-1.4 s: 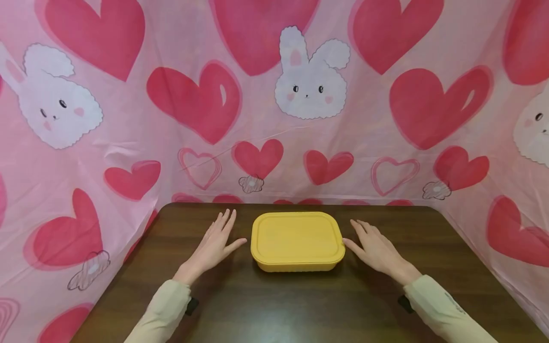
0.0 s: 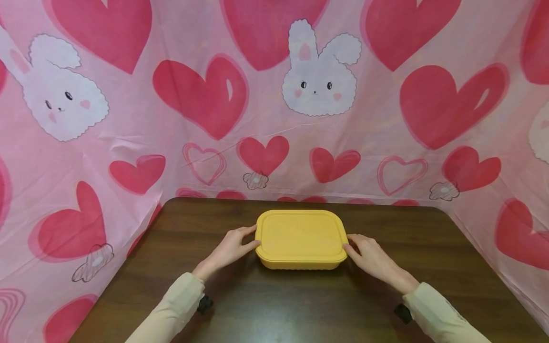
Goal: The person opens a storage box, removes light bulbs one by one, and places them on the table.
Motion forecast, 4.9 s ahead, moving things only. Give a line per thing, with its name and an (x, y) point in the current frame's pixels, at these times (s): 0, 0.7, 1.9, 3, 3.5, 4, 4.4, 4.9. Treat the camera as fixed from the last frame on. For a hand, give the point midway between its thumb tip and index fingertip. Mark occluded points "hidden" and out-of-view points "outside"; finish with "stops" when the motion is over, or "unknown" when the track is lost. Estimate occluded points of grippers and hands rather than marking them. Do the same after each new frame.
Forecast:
yellow box lid: (301, 235) (302, 232) (278, 228) (224, 232) (205, 234) (194, 241) (191, 247) (193, 250)
left hand: (259, 236) (259, 236) (235, 227) (180, 232) (159, 233) (147, 239) (145, 246) (149, 247)
right hand: (345, 244) (346, 240) (321, 243) (265, 250) (244, 253) (231, 260) (227, 267) (229, 274)

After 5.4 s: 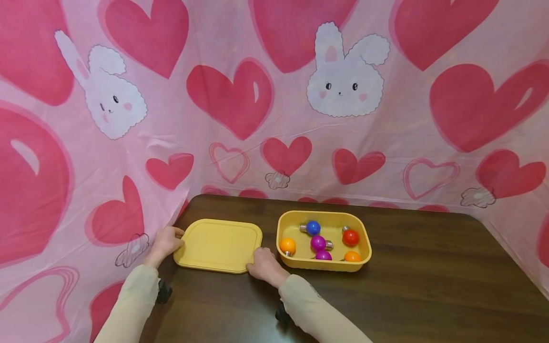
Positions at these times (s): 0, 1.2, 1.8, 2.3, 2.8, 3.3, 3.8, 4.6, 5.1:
left hand: (179, 241) (180, 244) (205, 228) (237, 224) (257, 226) (275, 233) (286, 238) stops
right hand: (250, 270) (250, 271) (254, 264) (271, 255) (297, 249) (314, 247) (321, 246) (319, 246) (317, 245)

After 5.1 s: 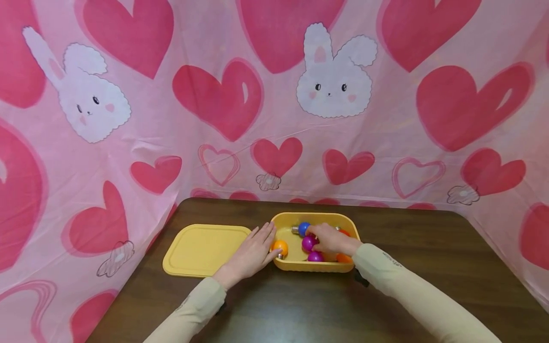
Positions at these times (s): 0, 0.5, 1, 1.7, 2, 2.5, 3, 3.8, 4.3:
purple light bulb: (309, 244) (314, 237) (336, 220) (372, 228) (379, 234) (382, 240) stops
right hand: (309, 247) (313, 241) (337, 224) (373, 230) (381, 236) (385, 242) stops

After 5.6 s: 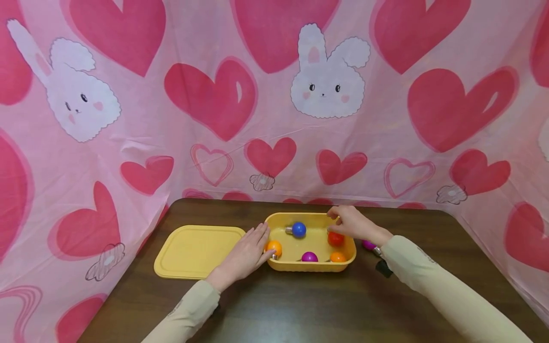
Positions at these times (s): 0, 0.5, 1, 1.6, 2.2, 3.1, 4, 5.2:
blue light bulb: (298, 230) (298, 230) (297, 229) (299, 231) (301, 235) (316, 227) (361, 219) (390, 237)
right hand: (329, 225) (306, 228) (298, 229) (298, 234) (300, 239) (316, 232) (362, 222) (392, 241)

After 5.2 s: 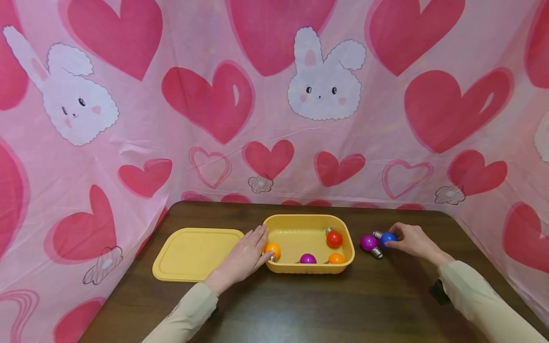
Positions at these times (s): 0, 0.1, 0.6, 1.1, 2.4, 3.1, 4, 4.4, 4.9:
right hand: (390, 243) (391, 244) (391, 248) (392, 248) (398, 241) (370, 226) (336, 228) (329, 233) (329, 239)

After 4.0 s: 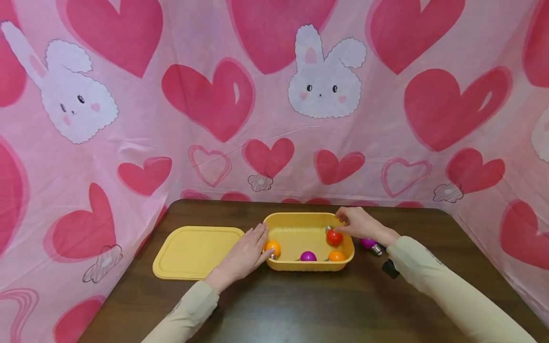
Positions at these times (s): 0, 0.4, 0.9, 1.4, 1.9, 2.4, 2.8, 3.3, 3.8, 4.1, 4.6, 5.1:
red light bulb: (334, 236) (334, 236) (333, 237) (329, 233) (324, 232) (322, 233) (322, 233) (328, 229) (341, 222) (352, 220) (381, 224) (401, 230)
right hand: (336, 226) (329, 231) (329, 237) (328, 239) (322, 239) (320, 238) (321, 239) (327, 234) (341, 226) (354, 223) (383, 227) (406, 233)

